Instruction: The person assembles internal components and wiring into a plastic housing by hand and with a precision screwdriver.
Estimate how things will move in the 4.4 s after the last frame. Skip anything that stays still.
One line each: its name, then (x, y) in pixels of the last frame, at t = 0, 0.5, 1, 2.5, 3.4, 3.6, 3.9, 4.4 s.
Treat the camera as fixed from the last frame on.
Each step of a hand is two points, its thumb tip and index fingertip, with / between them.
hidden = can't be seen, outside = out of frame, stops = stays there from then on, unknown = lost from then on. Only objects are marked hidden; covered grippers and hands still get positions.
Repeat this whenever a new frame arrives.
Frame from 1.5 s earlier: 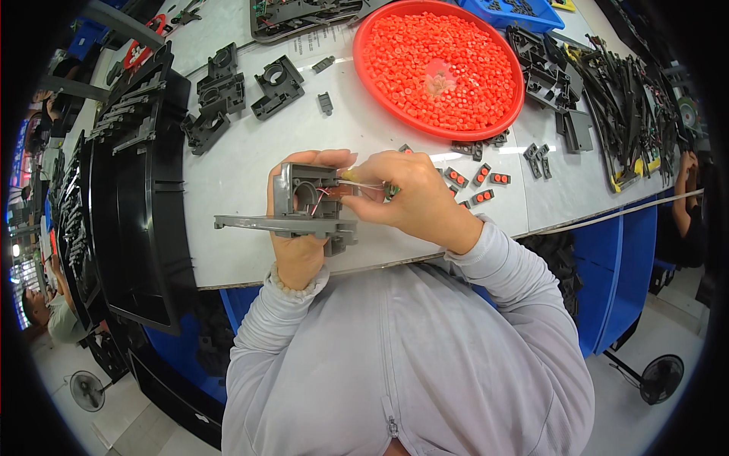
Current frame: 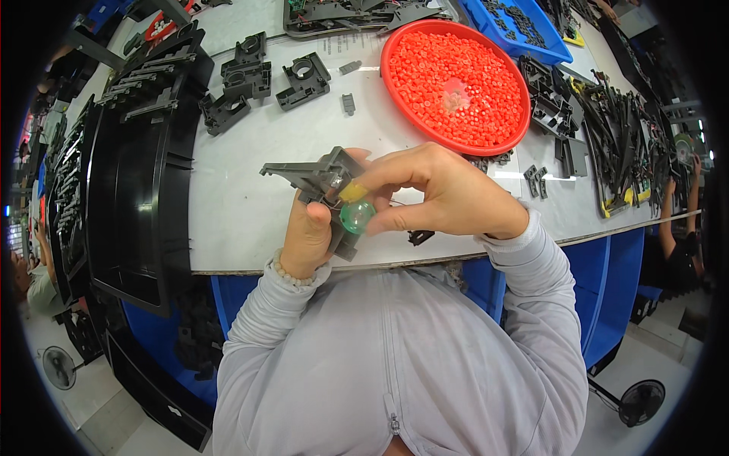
gray plastic housing with hinged arm: (339, 196) (343, 210) (345, 206) (333, 181) (339, 177) (335, 180) (326, 177) (337, 187)
round green speaker with wires: (358, 215) (338, 191) (334, 184) (325, 167) (321, 159) (318, 161) (303, 161) (317, 174)
small black wired switch module: (421, 236) (426, 247) (422, 244) hidden (407, 209) (403, 213) (397, 204) (376, 217)
left hand: (309, 209)/(360, 153) (306, 196)/(369, 164) (303, 183)/(361, 151) (324, 163)/(337, 138) (318, 153)/(338, 134) (309, 153)/(336, 134) (310, 154)/(323, 134) (326, 167)/(328, 140)
right hand: (372, 234)/(352, 200) (348, 182)/(348, 167) (357, 195)/(352, 180) (354, 206)/(350, 197) (441, 211)/(444, 184) (413, 220)/(430, 191) (390, 236)/(417, 209) (377, 217)/(381, 222)

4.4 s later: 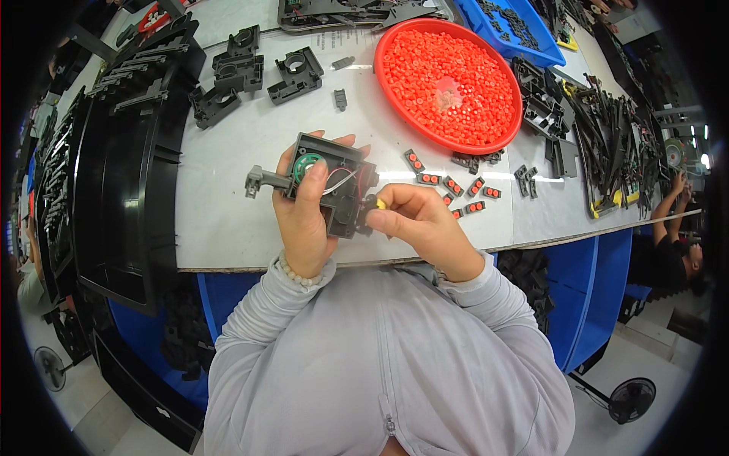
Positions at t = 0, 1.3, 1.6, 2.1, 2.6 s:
round green speaker with wires: (309, 169) (318, 183) (312, 171) (325, 177) (333, 178)
small black wired switch module: (368, 213) (349, 220) (347, 209) hidden hidden
left hand: (318, 161)/(320, 134) (326, 172)/(321, 144) (322, 161)/(320, 136) (335, 169)/(327, 140) (344, 173)/(336, 142)
right hand: (369, 213)/(373, 219) (353, 215)/(338, 187) (359, 209)/(360, 173) (358, 210)/(365, 181) (372, 208)/(373, 185)

